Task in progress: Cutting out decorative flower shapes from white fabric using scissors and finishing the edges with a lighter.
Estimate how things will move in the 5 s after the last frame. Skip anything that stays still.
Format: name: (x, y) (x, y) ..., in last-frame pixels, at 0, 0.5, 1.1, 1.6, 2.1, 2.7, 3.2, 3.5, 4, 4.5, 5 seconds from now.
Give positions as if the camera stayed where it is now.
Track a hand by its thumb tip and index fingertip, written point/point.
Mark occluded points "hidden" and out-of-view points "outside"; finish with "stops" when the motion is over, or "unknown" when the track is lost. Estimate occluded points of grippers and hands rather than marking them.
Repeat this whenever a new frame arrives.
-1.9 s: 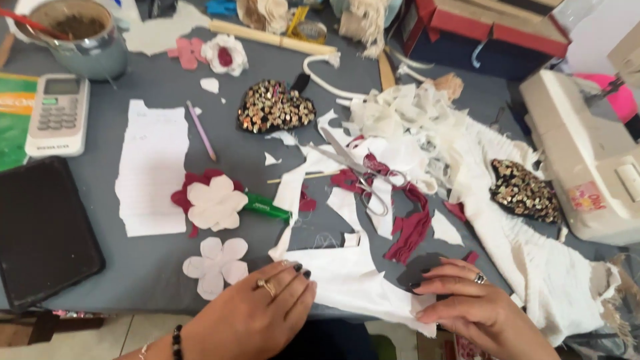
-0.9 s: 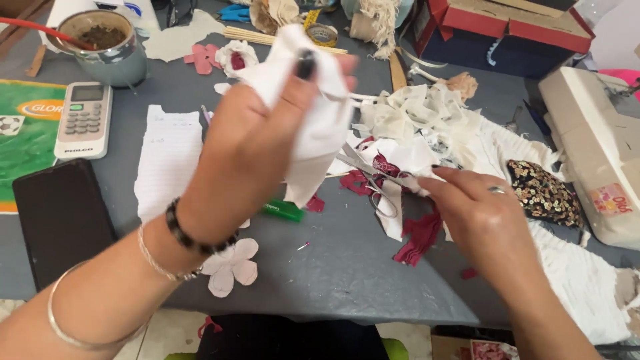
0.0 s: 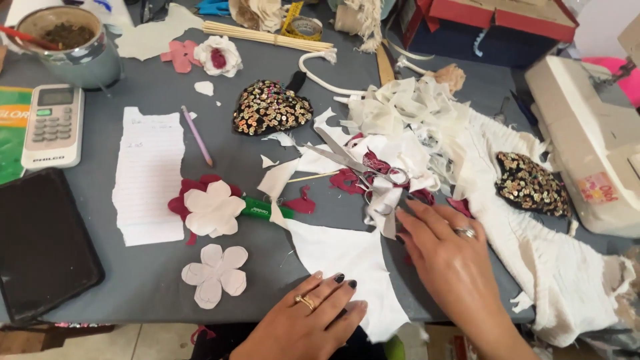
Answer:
white fabric piece: (345, 265) (335, 266) (343, 270) (340, 263) (334, 257) (344, 266) stops
pink-headed pin: (291, 252) hidden hidden hidden hidden hidden hidden (405, 260) (439, 257) (433, 259) (428, 256)
burgundy fabric strip: (422, 198) (423, 231) stops
left hand: (351, 321)/(359, 308) (271, 253)/(281, 256) (254, 259)/(259, 270) (275, 250)/(283, 271) (262, 254)/(265, 262) outside/(321, 334) (314, 347)/(319, 334) (203, 242)/(220, 236) (180, 224)/(216, 206) (178, 195)/(196, 192) (182, 231)/(211, 218)
right hand: (404, 239)/(398, 219) (361, 308)/(349, 291) (390, 299)/(379, 281) (349, 302)/(339, 280) (328, 328)/(321, 275) (343, 338)/(323, 335) (340, 313)/(332, 303) (424, 283)/(412, 261) (450, 266)/(446, 254) (447, 272)/(441, 254) (441, 274)/(436, 257)

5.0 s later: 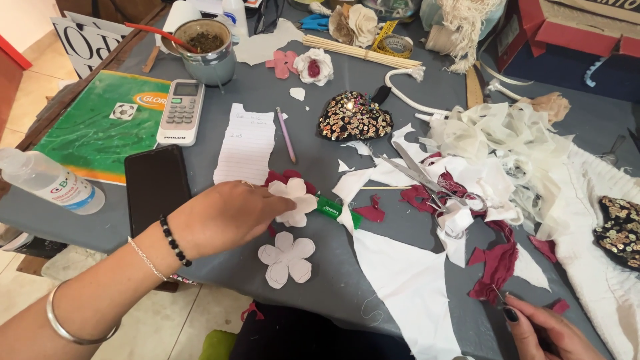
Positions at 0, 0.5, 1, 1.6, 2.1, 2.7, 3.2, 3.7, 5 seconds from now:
white fabric piece: (405, 282) (405, 282) (405, 282) (414, 289) (418, 286) (410, 282) (411, 283) (412, 283) (414, 307)
small white flower cutout: (294, 201) (291, 173) (416, 220) (408, 268) (417, 270) (408, 263) (402, 267) (398, 267) (411, 277)
pink-headed pin: (498, 293) (496, 294) (496, 296) (496, 301) (493, 298) (490, 293) (492, 293) (489, 292) (420, 279)
left hand: (264, 217)/(289, 210) (267, 172)/(292, 162) (396, 257)/(424, 236) (387, 306)/(421, 289) (391, 296)/(404, 288) (420, 306)/(423, 291) (411, 300)/(411, 294) (404, 300)/(404, 292) (396, 260)/(397, 242)
right hand: (511, 316)/(506, 296) (513, 315)/(508, 293) (513, 314)/(514, 302) (510, 316)/(511, 304) (506, 316)/(507, 304) (502, 311)/(504, 299) (503, 309)/(505, 299) (504, 310)/(506, 298) (444, 302)/(436, 293)

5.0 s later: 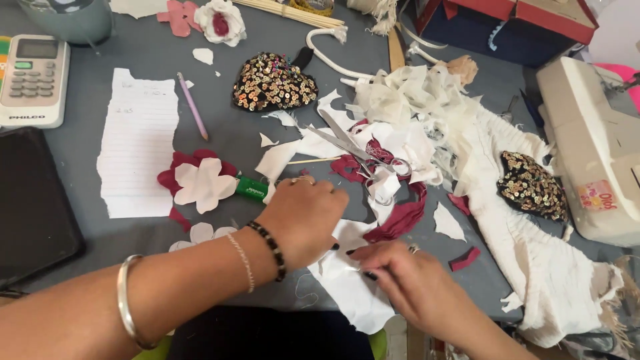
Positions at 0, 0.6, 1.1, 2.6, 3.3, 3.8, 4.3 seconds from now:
white fabric piece: (350, 280) (350, 273) (343, 272) (355, 276) (366, 281) (384, 324) outside
small white flower cutout: (345, 250) (345, 253) (344, 252) (356, 257) (369, 261) (378, 304) (347, 274)
pink-headed pin: (352, 254) hidden hidden (367, 259) (383, 265) hidden hidden
burgundy fabric strip: (402, 217) (432, 203) (437, 235) stops
left hand: (330, 235)/(329, 217) (328, 242)/(338, 230) (331, 240)/(326, 238) (357, 254)/(323, 244) (348, 253)/(369, 245) (353, 313)/(356, 301) outside
right hand: (376, 273)/(369, 265) (421, 248)/(415, 241) (368, 266)/(369, 266) (382, 263)/(373, 258) (390, 266)/(382, 235) (408, 288)/(396, 263) outside

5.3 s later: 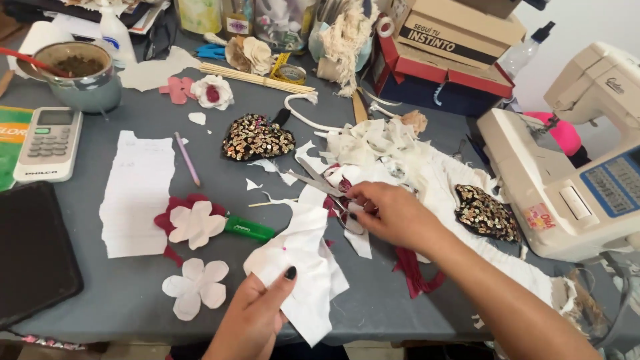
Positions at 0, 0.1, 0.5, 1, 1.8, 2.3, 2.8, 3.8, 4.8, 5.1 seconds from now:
white fabric piece: (300, 270) (299, 271) (296, 274) (281, 278) (294, 271) (293, 273) (288, 278) (291, 296) (298, 287) (312, 277)
small white flower cutout: (287, 256) (290, 260) (290, 263) (276, 268) (292, 262) (290, 268) (290, 274) (288, 289) (294, 279) (318, 271)
metal scissors: (338, 194) (336, 196) (338, 189) (414, 175) (402, 304) (391, 306) (393, 299) (388, 299) (381, 263) (392, 230)
pink-headed pin: (284, 247) (288, 252) (292, 255) (283, 261) (294, 259) (293, 265) (293, 270) hidden hidden (327, 263)
left hand: (293, 272)/(296, 271) (296, 271)/(305, 271) (295, 265)/(310, 261) (293, 268)/(303, 259) (307, 270)/(305, 241) (305, 275)/(313, 256) (301, 281)/(310, 259) (303, 285)/(254, 314) (307, 278)/(297, 293) (305, 249)/(277, 291)
right hand: (357, 212)/(348, 197) (356, 223)/(346, 196) (362, 212)/(352, 192) (406, 188)/(411, 181) (407, 349)/(409, 343) (383, 347)/(393, 340) (394, 337)/(403, 346) (380, 341)/(396, 338) (389, 305)/(394, 319) (362, 282)/(362, 278)

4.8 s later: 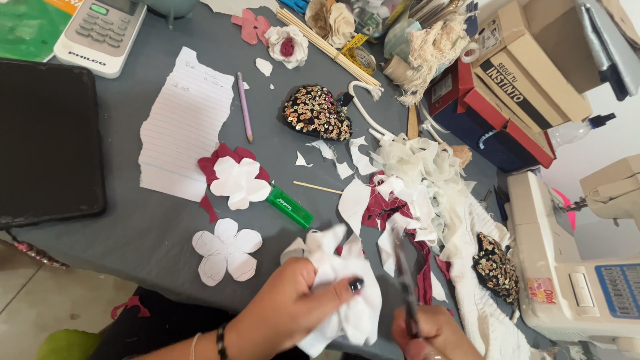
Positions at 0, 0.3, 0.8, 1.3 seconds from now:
white fabric piece: (342, 290) (358, 284) (358, 291) (374, 280)
small white flower cutout: (340, 280) (365, 280) (360, 280) (380, 268)
metal scissors: (405, 285) (435, 261) (429, 259) (441, 358)
pink-headed pin: hidden (378, 276) (375, 268) (398, 267)
left hand: (355, 284)/(339, 296) (371, 257)/(328, 290) (344, 303)/(326, 269) (344, 319)/(400, 276)
right hand: (427, 340)/(406, 346) (405, 307)/(395, 298) (388, 288)/(399, 296) outside

